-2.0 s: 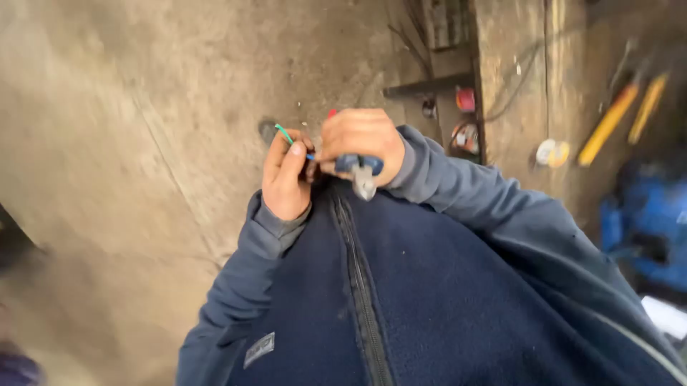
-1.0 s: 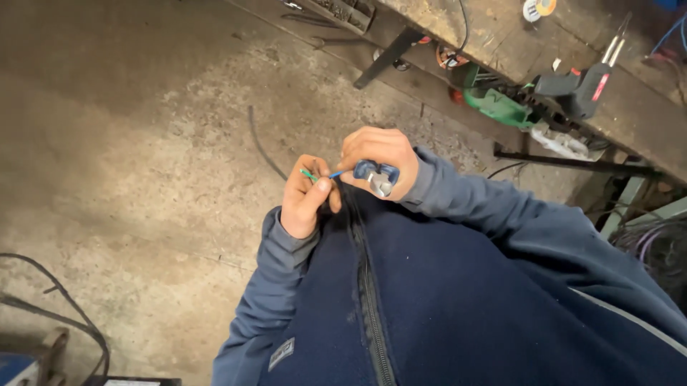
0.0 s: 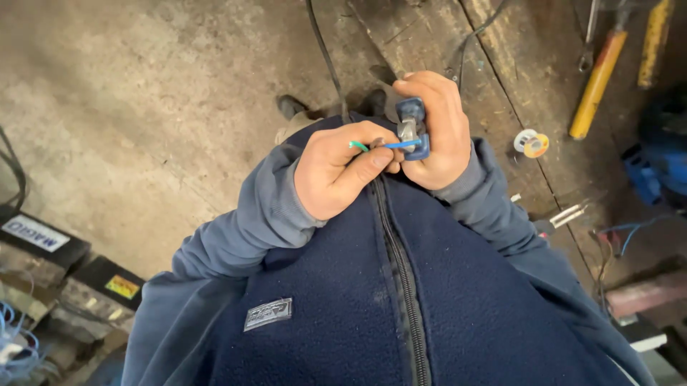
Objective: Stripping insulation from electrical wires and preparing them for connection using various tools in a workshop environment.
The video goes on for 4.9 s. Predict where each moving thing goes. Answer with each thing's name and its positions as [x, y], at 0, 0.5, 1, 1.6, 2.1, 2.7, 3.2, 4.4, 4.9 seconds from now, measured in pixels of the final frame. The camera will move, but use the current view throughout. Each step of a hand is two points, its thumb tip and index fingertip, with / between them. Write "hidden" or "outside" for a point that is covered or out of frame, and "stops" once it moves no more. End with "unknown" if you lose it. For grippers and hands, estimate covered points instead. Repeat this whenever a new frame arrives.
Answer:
red and blue handled cutting pliers: [411, 129] [394, 137] [387, 139] [382, 126] [381, 126] [381, 122] [389, 117] [432, 61] [432, 61]
black three-core electrical cable: [376, 148] [362, 153] [357, 157] [348, 150] [349, 145] [347, 139] [354, 130] [367, 151] [376, 196]
left hand: [387, 150]/[396, 151] [371, 159]/[375, 154] [367, 164]/[370, 161] [338, 132]/[367, 144] [337, 128]/[364, 132] [345, 141]/[363, 136] [353, 138]/[367, 128] [369, 163]/[361, 148] [386, 223]/[341, 222]
right hand: [386, 136]/[403, 85] [359, 138]/[391, 94] [349, 167]/[380, 101] [366, 141]/[372, 101] [364, 139]/[372, 100] [362, 140]/[371, 98] [371, 130]/[376, 92] [384, 160]/[381, 141] [415, 208]/[402, 223]

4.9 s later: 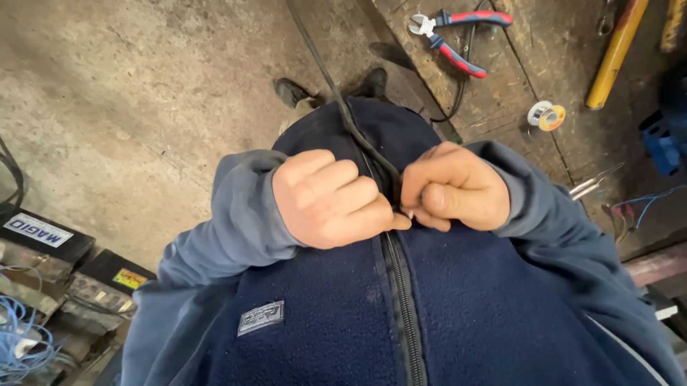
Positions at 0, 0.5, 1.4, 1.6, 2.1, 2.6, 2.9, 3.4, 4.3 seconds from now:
black three-core electrical cable: [394, 182] [389, 185] [401, 172] [402, 173] [401, 146] [389, 122] [384, 128] [353, 130] [326, 127]
left hand: [406, 210]/[358, 211] [384, 209]/[378, 207] [381, 174]/[365, 187] [379, 176]/[369, 182] [396, 159]/[392, 139] [379, 138]/[384, 114] [372, 144]/[373, 124] [346, 150]/[345, 131] [340, 147]/[330, 114]
right hand: [437, 193]/[420, 209] [422, 222]/[395, 223] [488, 160]/[456, 189] [490, 170]/[460, 187] [441, 165]/[422, 166] [404, 143]/[427, 53] [393, 95]/[390, 87] [356, 86]/[351, 95] [382, 86]/[377, 25]

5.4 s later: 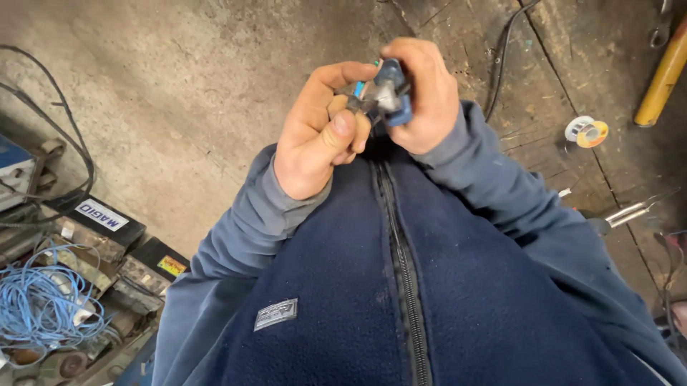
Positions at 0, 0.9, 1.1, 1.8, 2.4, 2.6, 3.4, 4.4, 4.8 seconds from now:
red and blue handled cutting pliers: [393, 93] [375, 78] [375, 68] [384, 77] [382, 62] [376, 62] [414, 65] [419, 34] [387, 67]
black three-core electrical cable: [355, 103] [348, 86] [344, 76] [351, 97] [344, 81] [335, 80] [348, 75] [348, 88] [358, 84]
left hand: [347, 117]/[365, 78] [341, 97]/[352, 44] [339, 93]/[344, 38] [340, 115]/[347, 107] [339, 102]/[338, 101] [335, 97]/[331, 89] [353, 95]/[339, 80] [355, 107]/[339, 100] [363, 104]/[345, 99]
right hand: [384, 93]/[391, 48] [358, 80]/[376, 38] [351, 76]/[374, 22] [383, 62]/[386, 10] [393, 45]/[388, 16] [393, 45]/outside [392, 93]/[383, 36] [395, 46]/[389, 46] [394, 70]/[384, 35]

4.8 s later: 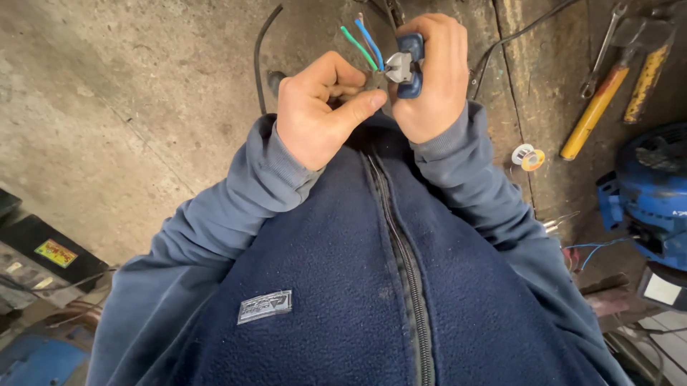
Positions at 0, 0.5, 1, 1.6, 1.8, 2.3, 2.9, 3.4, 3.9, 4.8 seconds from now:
red and blue handled cutting pliers: [408, 66] [388, 88] [405, 73] [415, 70] [408, 73] [408, 65] [391, 23] [431, 11] [402, 30] [408, 39]
black three-core electrical cable: [377, 77] [372, 82] [369, 82] [379, 78] [373, 78] [370, 77] [366, 77] [392, 76] [379, 84] [360, 50]
left hand: [378, 98]/[358, 90] [371, 105]/[359, 95] [372, 103]/[352, 97] [383, 99]/[359, 92] [380, 99]/[357, 95] [377, 99]/[353, 91] [374, 98]/[348, 88] [371, 107]/[388, 92] [362, 106]/[364, 77] [343, 76]/[333, 50]
right hand: [404, 71]/[409, 33] [365, 106]/[364, 56] [410, 77]/[410, 29] [416, 69]/[417, 22] [412, 63]/[416, 25] [422, 52]/[419, 34] [362, 50]/[361, 20] [394, 42]/[394, 32] [396, 38]/[369, 27] [425, 43]/outside

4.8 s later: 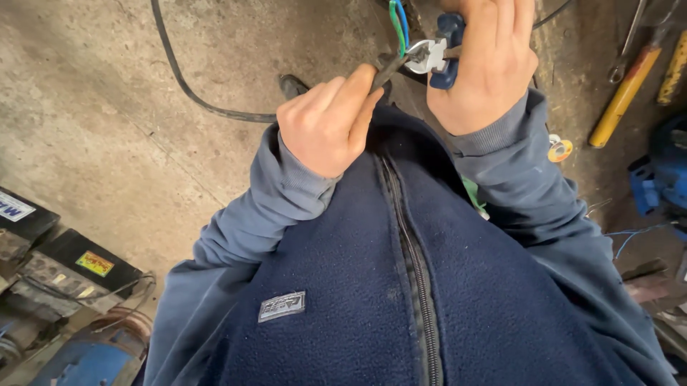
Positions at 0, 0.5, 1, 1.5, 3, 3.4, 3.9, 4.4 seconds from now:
red and blue handled cutting pliers: [444, 54] [436, 58] [426, 54] [460, 77] [568, 58] stops
black three-core electrical cable: [393, 65] [386, 71] [383, 74] [364, 94] [374, 122] [376, 125] [372, 146] [393, 126]
left hand: [376, 91]/[367, 68] [378, 95]/[369, 72] [378, 100]/[370, 79] [355, 113]/[359, 88] [373, 128]/[371, 120] [371, 128]/[361, 123] [362, 121]/[369, 101] [390, 121]/[394, 124]
right hand: [457, 51]/[461, 3] [456, 64]/[458, 4] [441, 44]/[445, 24] [447, 96]/[443, 74] [384, 114]/[394, 109] [398, 115]/[408, 116] [392, 147]/[404, 128] [411, 125]/[421, 113]

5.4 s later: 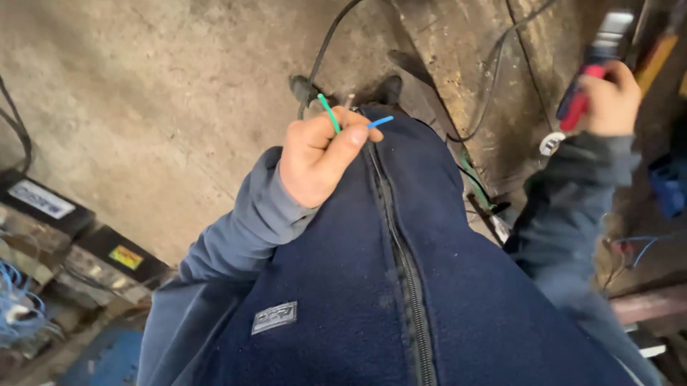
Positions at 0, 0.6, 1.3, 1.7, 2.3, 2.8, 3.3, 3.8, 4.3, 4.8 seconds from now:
red and blue handled cutting pliers: [596, 62] [407, 130] [408, 142] [406, 147] [408, 144] [399, 147] [392, 159] [395, 158] [390, 155] [399, 190]
black three-core electrical cable: [346, 129] [360, 139] [365, 161] [363, 164] [358, 168] [351, 169] [351, 197] [349, 190] [346, 171] [361, 208]
left hand: [360, 130]/[373, 136] [375, 139]/[379, 143] [383, 166]/[380, 160] [382, 169]/[378, 162] [374, 177]/[379, 184] [367, 175]/[378, 185] [371, 198]/[364, 185] [372, 197]/[368, 187] [363, 183]/[375, 193] [381, 221]/[390, 209]
right hand: [572, 91]/[582, 81] [403, 142]/[396, 100] [378, 137]/[407, 93] [383, 144]/[403, 110] [398, 110]/[410, 90] [372, 127]/[397, 103] [364, 161]/[381, 112] [373, 134]/[384, 117] [363, 141]/[385, 108] [370, 204]/[386, 167]

